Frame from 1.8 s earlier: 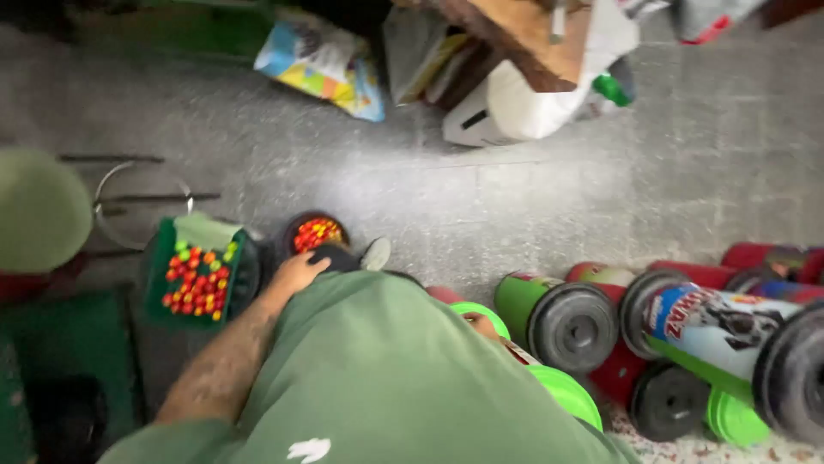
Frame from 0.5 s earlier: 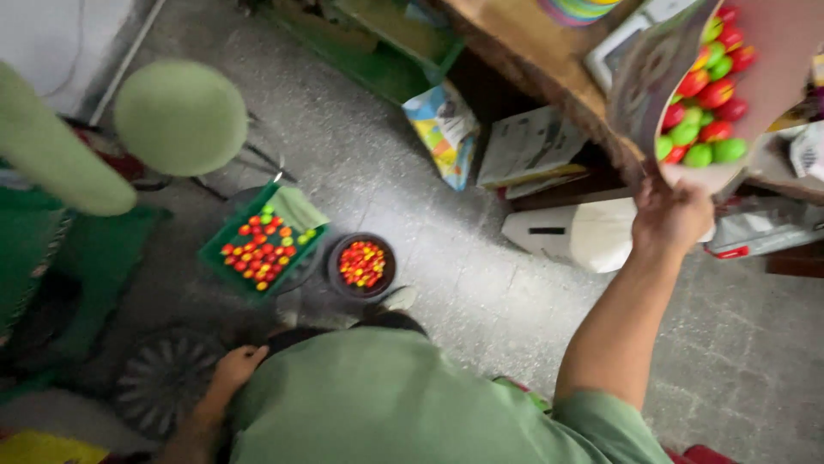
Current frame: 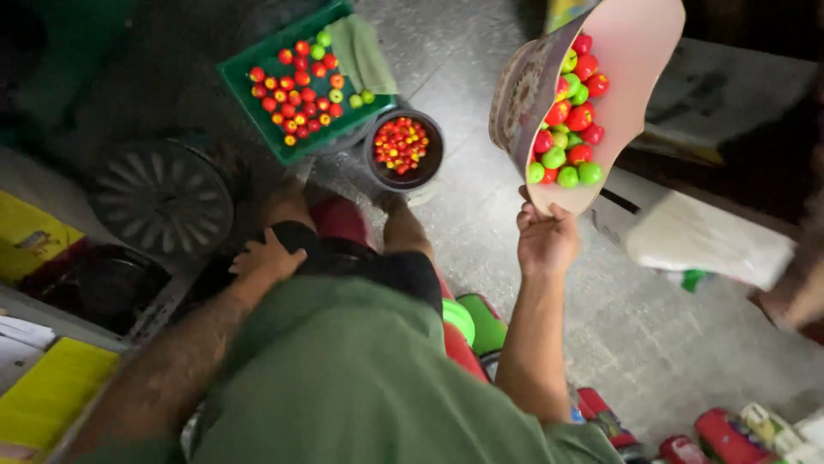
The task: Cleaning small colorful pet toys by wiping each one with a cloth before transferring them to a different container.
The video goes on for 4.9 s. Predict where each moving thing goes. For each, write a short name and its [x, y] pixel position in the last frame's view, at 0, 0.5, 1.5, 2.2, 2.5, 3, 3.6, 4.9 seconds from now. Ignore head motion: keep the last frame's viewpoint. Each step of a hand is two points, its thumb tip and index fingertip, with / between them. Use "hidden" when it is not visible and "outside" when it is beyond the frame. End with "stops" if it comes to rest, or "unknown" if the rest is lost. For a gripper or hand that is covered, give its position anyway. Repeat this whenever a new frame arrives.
pink oval basket of toy apples: [579, 103] [481, 113] [446, 179] [421, 183] [435, 181] [437, 178] [428, 174] [423, 161]
green plastic tray of toy apples: [304, 84] [304, 84] [304, 84] [304, 84] [304, 84] [304, 84] [304, 84] [295, 68]
light green cloth: [362, 54] [362, 54] [362, 54] [362, 54] [362, 54] [362, 54] [362, 54] [352, 36]
left hand: [304, 250]/[263, 232] [311, 189]/[264, 149] [293, 203]/[246, 176] [287, 216]/[241, 187] [289, 216]/[244, 188] [291, 216]/[246, 188] [293, 219]/[245, 189] [269, 115]/[245, 99]
right hand: [550, 203]/[545, 194] [467, 151]/[473, 149] [438, 212]/[439, 211] [424, 223]/[425, 226] [432, 217]/[432, 220] [432, 213]/[431, 214] [428, 212]/[430, 214] [422, 206]/[424, 210]

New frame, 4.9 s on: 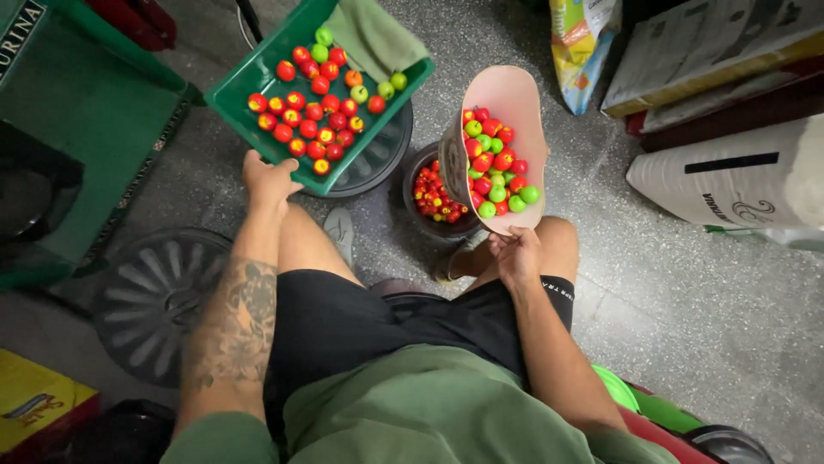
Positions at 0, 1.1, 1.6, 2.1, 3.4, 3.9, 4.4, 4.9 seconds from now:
pink oval basket of toy apples: [496, 152] [460, 154] [356, 96] [340, 95] stops
green plastic tray of toy apples: [319, 93] hidden hidden hidden hidden hidden outside outside
right hand: [510, 224]/[514, 230] [488, 231]/[490, 221] [394, 160]/[395, 153] [388, 163]/[399, 153] [421, 301]/[422, 286] [460, 104]/[458, 108] outside outside

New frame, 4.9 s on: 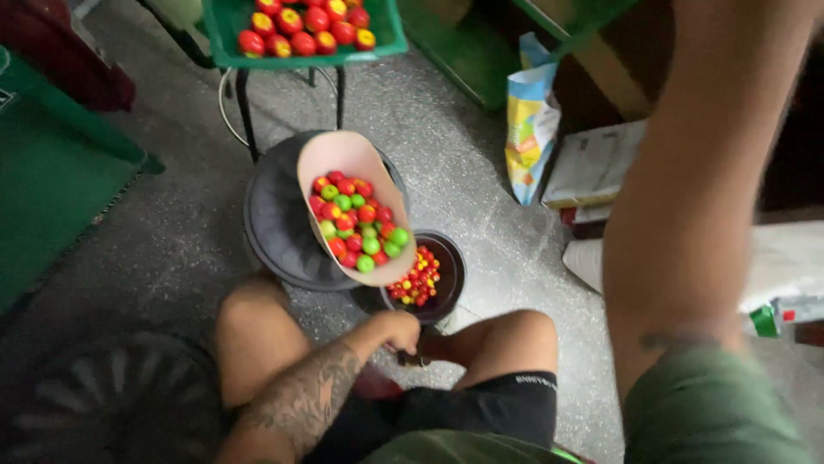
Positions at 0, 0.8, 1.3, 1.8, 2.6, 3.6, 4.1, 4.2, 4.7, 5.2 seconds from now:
light green cloth: hidden [415, 360] [398, 322] [400, 367] [391, 362] [394, 362] [399, 354] [403, 357] stops
left hand: [412, 352]/[406, 353] [408, 376]/[397, 339] [390, 341]/[377, 316] [396, 353]/[382, 354] [389, 350]/[376, 340] [390, 349]/[378, 349] [393, 346]/[381, 345] [396, 348]/[384, 346] stops
right hand: [613, 84]/[602, 132] [414, 383]/[419, 364] [412, 371]/[415, 351] [418, 396]/[415, 388] [400, 450]/[413, 427] [445, 357]/[460, 341] outside outside outside outside

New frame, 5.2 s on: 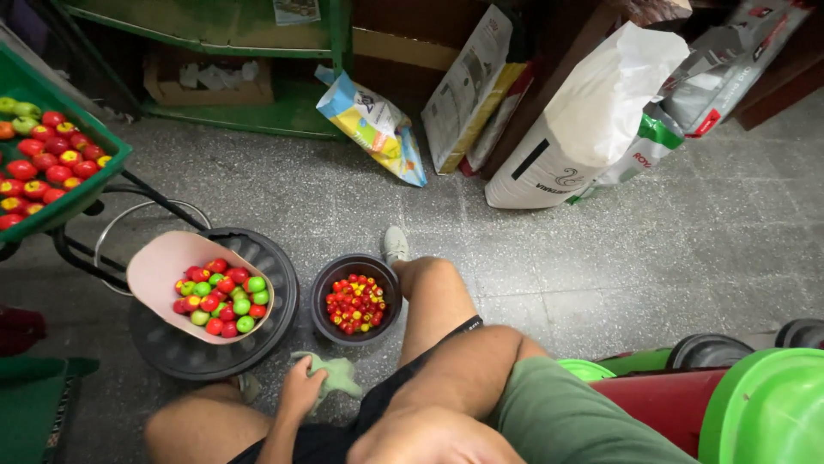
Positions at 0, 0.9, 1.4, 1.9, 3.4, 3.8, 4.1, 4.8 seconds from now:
light green cloth: [335, 375] [331, 368] [330, 375] [335, 370] [328, 371] [328, 355] [328, 349] [342, 343]
left hand: [324, 372]/[307, 375] [324, 371]/[306, 375] [324, 373]/[305, 374] [326, 370]/[308, 371] [313, 359]/[310, 344] [315, 355]/[316, 338] [314, 360]/[317, 339] [305, 350]/[302, 346]
right hand: outside [347, 378]/[353, 367] [359, 391]/[362, 376] [363, 391]/[359, 373] [352, 391]/[343, 357] [330, 361]/[322, 338] [328, 352]/[326, 330] [370, 318]/[372, 293]

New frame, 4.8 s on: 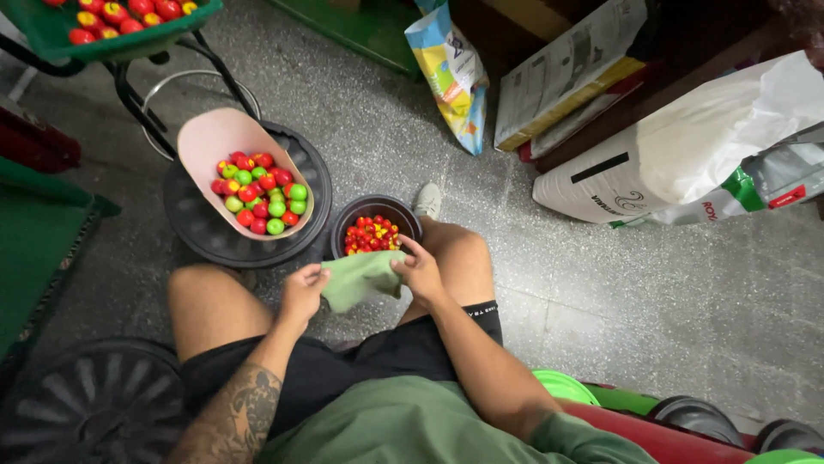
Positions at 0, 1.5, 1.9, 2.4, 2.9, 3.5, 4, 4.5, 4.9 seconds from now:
light green cloth: [360, 277] [358, 268] [359, 266] [359, 284] [385, 277] [356, 285] [345, 287] [338, 285] [348, 284]
left hand: [325, 270]/[322, 266] [330, 281]/[324, 268] [332, 278]/[324, 270] [309, 263]/[309, 263] [344, 286]/[329, 274] [339, 271]/[334, 270] [326, 277]/[323, 276] [331, 273]/[330, 274] [337, 274]/[341, 280]
right hand: [394, 264]/[403, 241] [392, 268]/[381, 259] [393, 264]/[388, 256] [385, 249]/[383, 251] [371, 264]/[376, 256] [376, 258]/[379, 252] [362, 272]/[364, 255] [355, 286]/[355, 276] [361, 265]/[360, 265]

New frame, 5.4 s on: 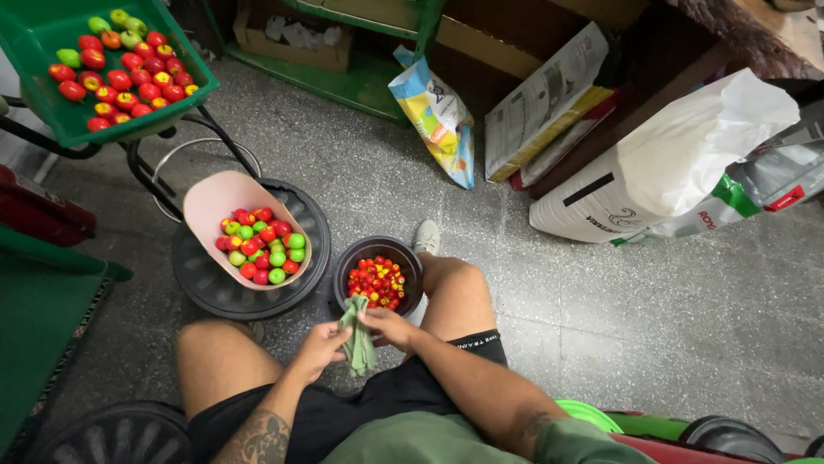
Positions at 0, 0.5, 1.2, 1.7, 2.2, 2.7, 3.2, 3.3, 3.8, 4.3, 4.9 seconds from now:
left hand: [352, 330]/[359, 330] [330, 316]/[328, 317] [339, 316]/[335, 319] [342, 321]/[344, 326] [348, 322]/[349, 317] [339, 320]/[338, 313] [349, 344]/[338, 326] [347, 342]/[338, 327] [343, 334]/[337, 325] [343, 327]/[339, 321] [345, 331]/[338, 330]
right hand: [358, 314]/[350, 321] [365, 303]/[366, 312] [344, 337]/[348, 307] [349, 326]/[345, 307] [349, 323]/[350, 313] [350, 338]/[351, 325] [351, 334]/[358, 331] [350, 334]/[360, 332] [350, 339]/[364, 335] [347, 345]/[353, 338] [350, 341]/[358, 340]

